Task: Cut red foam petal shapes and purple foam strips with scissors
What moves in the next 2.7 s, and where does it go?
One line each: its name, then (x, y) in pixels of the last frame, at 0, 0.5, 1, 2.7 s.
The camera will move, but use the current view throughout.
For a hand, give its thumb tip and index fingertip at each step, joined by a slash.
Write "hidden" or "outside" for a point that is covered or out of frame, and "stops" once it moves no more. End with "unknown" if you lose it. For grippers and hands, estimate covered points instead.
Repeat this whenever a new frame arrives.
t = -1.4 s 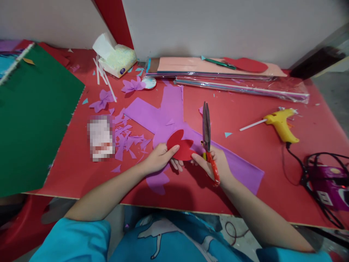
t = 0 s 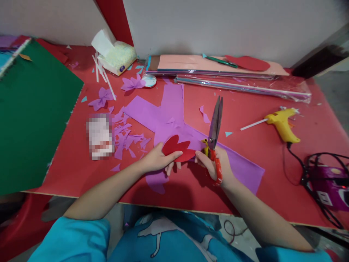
red and yellow handled scissors: (212, 144) (205, 142) (206, 141) (193, 141)
red three-lobed petal shape: (178, 149) (167, 131) (180, 115) (177, 127)
small folded purple foam piece: (185, 142) (175, 122) (186, 103) (175, 115)
left hand: (184, 152)/(180, 169) (176, 131)/(173, 150) (188, 114)/(186, 138) (186, 120)/(187, 146)
right hand: (193, 152)/(200, 158) (202, 150)/(192, 152) (212, 153)/(190, 152) (193, 152)/(181, 154)

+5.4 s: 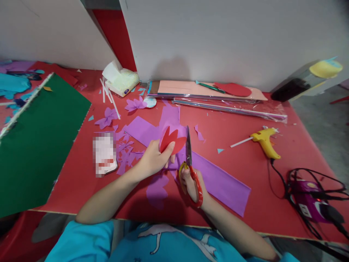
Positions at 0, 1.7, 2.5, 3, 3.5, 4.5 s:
red three-lobed petal shape: (172, 142) (172, 145) (176, 149) stops
left hand: (176, 142)/(173, 161) (177, 146)/(173, 168) (179, 148)/(179, 169) (181, 149)/(180, 169) (180, 149)/(180, 170) (180, 148)/(176, 169)
right hand: (183, 168)/(184, 180) (198, 178)/(178, 175) (198, 177)/(178, 168) (200, 178)/(179, 174) (199, 176)/(181, 176) (196, 174)/(186, 181)

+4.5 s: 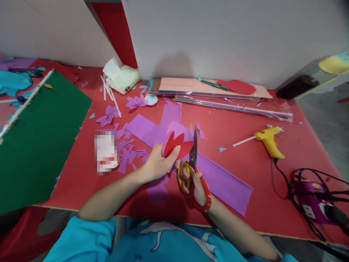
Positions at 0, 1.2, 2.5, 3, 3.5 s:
red three-lobed petal shape: (177, 146) (162, 137) (168, 144) stops
small folded purple foam piece: (178, 135) (168, 128) (173, 135) stops
left hand: (181, 147)/(177, 168) (167, 141)/(159, 161) (171, 145)/(162, 166) stops

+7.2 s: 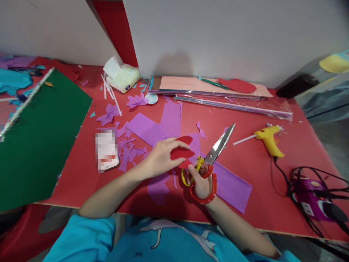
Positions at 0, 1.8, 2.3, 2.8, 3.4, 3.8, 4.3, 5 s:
red and yellow handled scissors: (209, 159) (184, 163) (184, 163) (185, 163) (187, 164) (188, 164) stops
red three-lobed petal shape: (181, 151) (162, 134) stops
small folded purple foam piece: (191, 145) (172, 126) stops
left hand: (184, 157)/(189, 149) (166, 140)/(170, 130) (167, 140)/(171, 131) (166, 141)/(171, 130) stops
right hand: (189, 163)/(194, 170) (195, 182)/(179, 181) (196, 181)/(182, 183) unknown

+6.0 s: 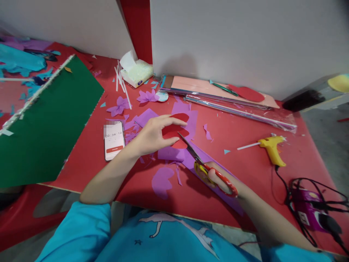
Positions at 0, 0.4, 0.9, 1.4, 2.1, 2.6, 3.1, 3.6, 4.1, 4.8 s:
red and yellow handled scissors: (196, 159) (196, 159) (196, 159) (196, 159) (199, 157) (225, 136) (221, 135) (219, 138) (217, 143) (220, 138)
red three-lobed petal shape: (176, 131) (177, 133) (177, 133) (176, 133) (174, 126) (187, 140) (188, 140) (191, 155) stops
small folded purple foam piece: (188, 124) (189, 126) (188, 126) (188, 126) (185, 119) (198, 134) (198, 134) (192, 142) (194, 144) (197, 145)
left hand: (177, 136)/(186, 125) (178, 139)/(187, 127) (178, 139)/(186, 128) (178, 138)/(186, 127) (178, 133)/(183, 119) (190, 146)/(196, 134) (192, 144)/(195, 134) (191, 144)/(192, 132) unknown

